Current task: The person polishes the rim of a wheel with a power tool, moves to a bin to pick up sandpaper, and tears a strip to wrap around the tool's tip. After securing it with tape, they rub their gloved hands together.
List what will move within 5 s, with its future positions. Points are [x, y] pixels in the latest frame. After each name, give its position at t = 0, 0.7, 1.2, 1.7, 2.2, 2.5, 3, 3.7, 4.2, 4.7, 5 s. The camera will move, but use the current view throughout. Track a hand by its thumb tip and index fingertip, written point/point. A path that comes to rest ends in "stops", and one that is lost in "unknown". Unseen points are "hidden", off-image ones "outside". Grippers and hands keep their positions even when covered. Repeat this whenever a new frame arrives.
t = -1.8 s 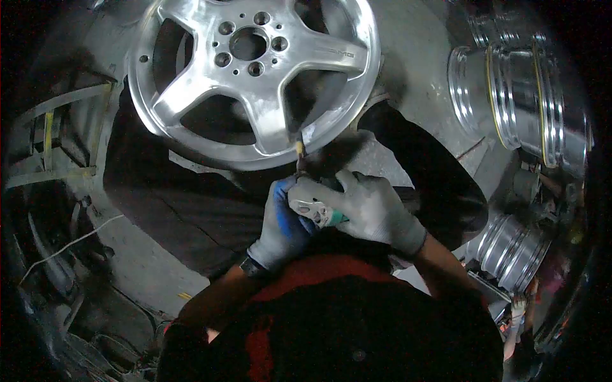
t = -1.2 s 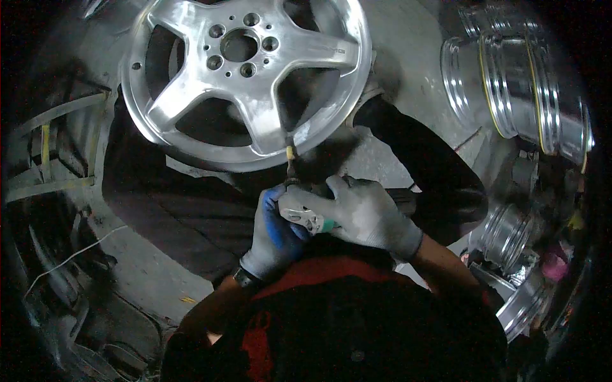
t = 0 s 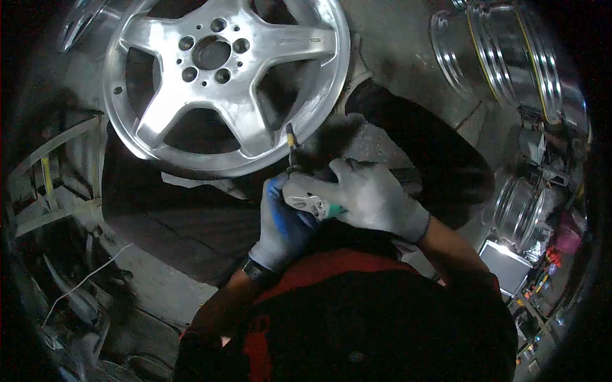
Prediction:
green angle grinder with polishing tip: [328, 203] [321, 211] [324, 203] [329, 203] [336, 183] [328, 186] [403, 146] [392, 115] [379, 93] stops
silver five-spoke alloy wheel: [216, 57] [216, 57] [216, 57] [216, 57] [216, 57] [216, 57] [216, 57] [230, 53] [236, 52] [232, 58] [228, 60]
left hand: [304, 188]/[300, 174] [303, 202]/[299, 184] [277, 173]/[300, 168] [282, 170]/[312, 161] [285, 150]/[316, 139] [278, 161]/[304, 148] [345, 190]/[334, 167] [105, 110]/[100, 116] [120, 104]/[113, 111] [124, 104]/[119, 107] [124, 102]/[124, 103]
right hand: [334, 202]/[297, 182] [326, 213]/[289, 187] [329, 207]/[295, 178] [331, 209]/[299, 174] [338, 196]/[312, 152] [329, 199]/[305, 152] [385, 151]/[402, 98] [434, 97]/[406, 72] [410, 83]/[381, 65] [417, 83]/[399, 62] [416, 74]/[403, 56]

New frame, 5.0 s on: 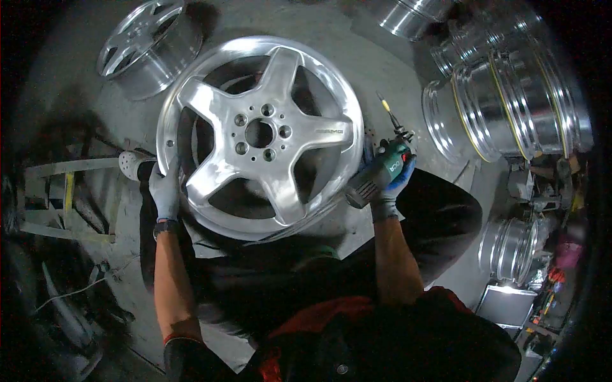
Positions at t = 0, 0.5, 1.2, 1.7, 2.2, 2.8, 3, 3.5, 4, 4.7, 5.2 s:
green angle grinder with polishing tip: [386, 169] [380, 154] [370, 84] [375, 87] [412, 174] [394, 221] [399, 232] [411, 235] [436, 219] [380, 206] [392, 151]
left hand: [176, 154]/[172, 154] [174, 160]/[173, 158] [191, 198]/[188, 196] [195, 202]/[191, 199] [352, 227]/[334, 196] [383, 261]/[365, 218] [368, 252]/[365, 230] [336, 263]/[333, 244] [338, 248]/[318, 236] [390, 174]/[387, 180] [386, 106]/[400, 124]
right hand: [411, 154]/[401, 140] [408, 137]/[395, 126] [392, 63]/[371, 57] [396, 65]/[372, 59] [433, 148]/[421, 134] [429, 206]/[410, 183] [437, 221]/[420, 194] [453, 232]/[439, 202] [472, 201]/[450, 180] [385, 191]/[395, 168] [402, 130]/[402, 110]

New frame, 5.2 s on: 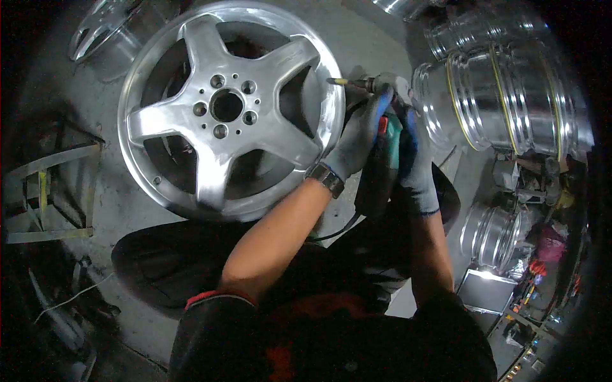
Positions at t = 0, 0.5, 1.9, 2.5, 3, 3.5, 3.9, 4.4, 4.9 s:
green angle grinder with polishing tip: [386, 141] [376, 120] [397, 188] [386, 164] [378, 116] [376, 114] [373, 117] [374, 126] [373, 129]
left hand: [385, 92]/[397, 112] [354, 72]/[376, 80] [408, 130]/[411, 136] [381, 114]/[395, 124] [361, 72]/[375, 78] [355, 75]/[374, 75] [347, 76]/[372, 73] [349, 90]/[371, 84] [348, 91]/[370, 87]
right hand: [398, 119]/[399, 96] [387, 85]/[375, 73] [424, 164]/[411, 132] [409, 141]/[401, 120] [388, 89]/[383, 78] [380, 88]/[377, 77] [372, 93]/[372, 79] [374, 101]/[374, 88] [372, 107]/[375, 90]

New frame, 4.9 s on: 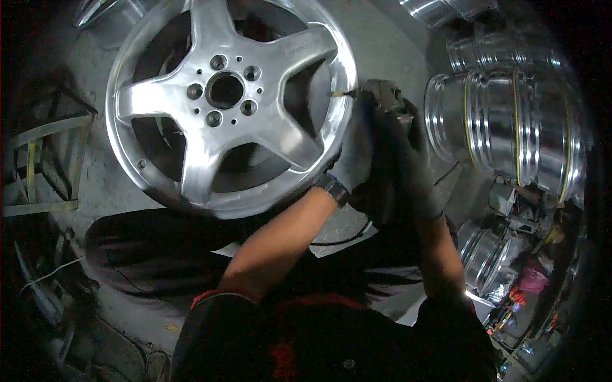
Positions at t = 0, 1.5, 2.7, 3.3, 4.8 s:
green angle grinder with polishing tip: [383, 141] [379, 144] [370, 176] [356, 196] [369, 171]
left hand: [363, 95]/[388, 93] [357, 98]/[384, 96] [353, 131]/[371, 124] [341, 148]/[358, 146] [352, 127]/[373, 120]
right hand: [389, 118]/[393, 98] [381, 124]/[391, 102] [378, 159]/[393, 135] [366, 177]/[383, 154] [374, 156]/[391, 130]

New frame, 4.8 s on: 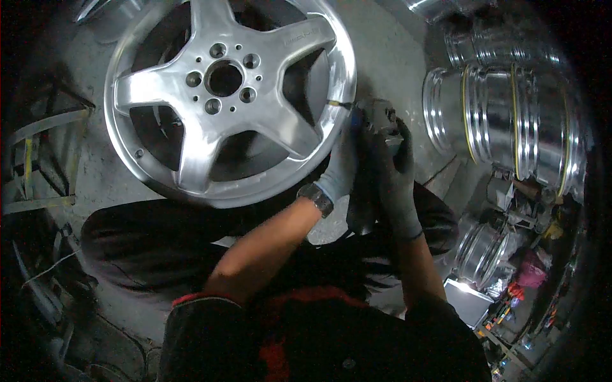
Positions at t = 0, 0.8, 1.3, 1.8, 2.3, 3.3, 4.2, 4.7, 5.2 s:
green angle grinder with polishing tip: [368, 159] [376, 141] [376, 152] [387, 113] [380, 114] [399, 114] [421, 115] [418, 125] [417, 135]
left hand: [352, 115]/[372, 108] [358, 96]/[382, 95] [356, 105]/[380, 106] [371, 61]/[395, 64] [355, 68]/[386, 70] [387, 61]/[404, 71] [410, 60]/[420, 91] [409, 67]/[418, 90] [410, 76]/[415, 105]
right hand: [374, 142]/[390, 118] [381, 121]/[392, 100] [377, 132]/[388, 110] [394, 85]/[396, 70] [383, 89]/[387, 73] [415, 85]/[406, 73] [444, 78]/[422, 71] [437, 88]/[415, 79] [438, 97]/[409, 89]

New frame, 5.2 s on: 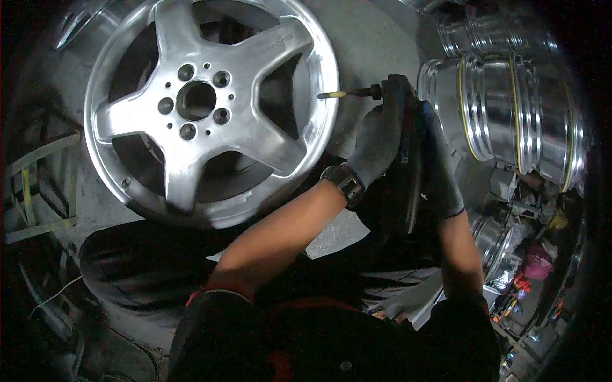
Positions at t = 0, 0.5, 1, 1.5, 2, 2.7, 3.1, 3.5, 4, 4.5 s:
green angle grinder with polishing tip: [407, 145] [399, 170] [402, 166] [390, 193] [381, 207] [390, 181] [396, 168] [398, 155] [399, 124] [401, 137]
left hand: [395, 79]/[405, 109] [389, 107]/[396, 134] [391, 105]/[398, 131] [385, 132]/[391, 151] [378, 153]/[382, 169] [391, 131]/[391, 136] [387, 111]/[389, 115] [387, 92]/[395, 118] [388, 67]/[399, 84] [388, 73]/[398, 101]
right hand: [430, 102]/[397, 92] [427, 128]/[393, 116] [442, 135]/[397, 113] [435, 167]/[397, 145] [409, 176]/[380, 164] [418, 144]/[387, 131] [424, 129]/[391, 119] [423, 114]/[394, 100] [417, 86]/[394, 76] [421, 95]/[396, 82]

